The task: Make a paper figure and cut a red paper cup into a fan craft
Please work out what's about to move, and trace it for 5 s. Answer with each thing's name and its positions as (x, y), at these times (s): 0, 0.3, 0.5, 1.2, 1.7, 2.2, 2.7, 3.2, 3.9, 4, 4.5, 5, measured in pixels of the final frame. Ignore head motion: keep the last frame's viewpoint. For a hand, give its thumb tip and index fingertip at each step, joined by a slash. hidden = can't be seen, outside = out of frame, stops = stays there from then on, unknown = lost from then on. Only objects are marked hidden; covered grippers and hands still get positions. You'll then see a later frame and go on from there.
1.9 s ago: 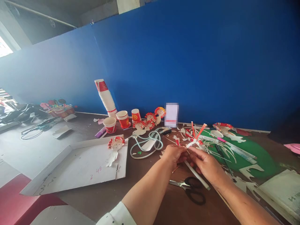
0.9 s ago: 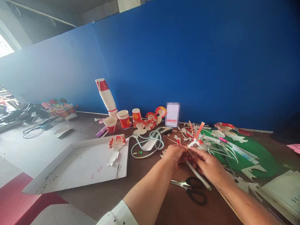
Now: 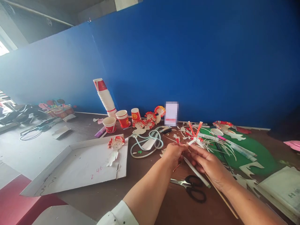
right hand: (190, 153)/(187, 144) (190, 153)/(187, 144) (191, 153)/(187, 144) (190, 152)/(188, 143) (189, 152)/(187, 141) (189, 150)/(187, 142) (193, 150)/(190, 143) (191, 150)/(188, 142) (191, 149)/(187, 144) (190, 150)/(186, 144) (192, 150)/(189, 146) (192, 152)/(190, 149)

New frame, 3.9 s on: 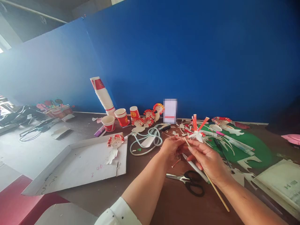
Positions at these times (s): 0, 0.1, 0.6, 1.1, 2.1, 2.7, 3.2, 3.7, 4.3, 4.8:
long wooden stick: (207, 175) (207, 175) (207, 176) (211, 179) stops
red and white paper cup fan: (197, 133) (198, 133) (193, 135) (192, 136) (195, 138) (196, 139) (200, 139) stops
right hand: (189, 146)/(186, 140) (188, 146)/(185, 140) (190, 146)/(187, 142) (190, 148)/(189, 145) (189, 149)/(187, 145) (188, 148)/(186, 145) (188, 147)/(184, 141) stops

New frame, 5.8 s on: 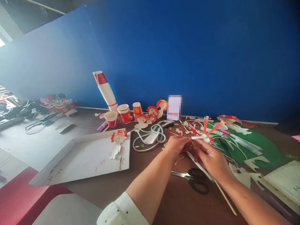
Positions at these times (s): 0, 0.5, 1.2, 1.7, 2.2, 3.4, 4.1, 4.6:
red and white paper cup fan: (205, 136) (203, 135) (202, 134) (202, 134) (202, 134) (198, 134) (201, 135) (203, 135)

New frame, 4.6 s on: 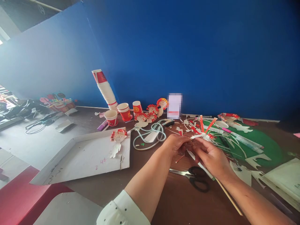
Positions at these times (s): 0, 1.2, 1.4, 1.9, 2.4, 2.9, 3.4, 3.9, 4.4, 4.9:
left hand: (193, 138)/(191, 142) (194, 137)/(193, 138) (194, 137)/(193, 138) (194, 136)/(191, 138) (194, 136)/(192, 138) (194, 137)/(191, 138) (195, 136)/(193, 138) (197, 135)/(191, 139) (196, 135)/(191, 139) (192, 133)/(193, 136)

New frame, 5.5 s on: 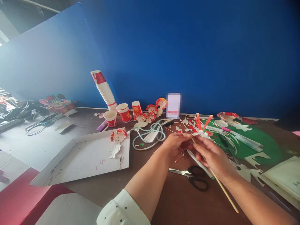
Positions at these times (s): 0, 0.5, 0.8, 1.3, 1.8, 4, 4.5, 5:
red and white paper cup fan: (202, 131) (205, 133) (206, 133) (206, 133) (208, 133) (202, 133) stops
left hand: (192, 135)/(192, 136) (191, 136)/(192, 137) (192, 136)/(192, 137) (194, 135)/(191, 137) (193, 136)/(192, 137) (194, 139)/(190, 143) unknown
right hand: (192, 142)/(190, 136) (194, 142)/(192, 137) (193, 142)/(191, 141) stops

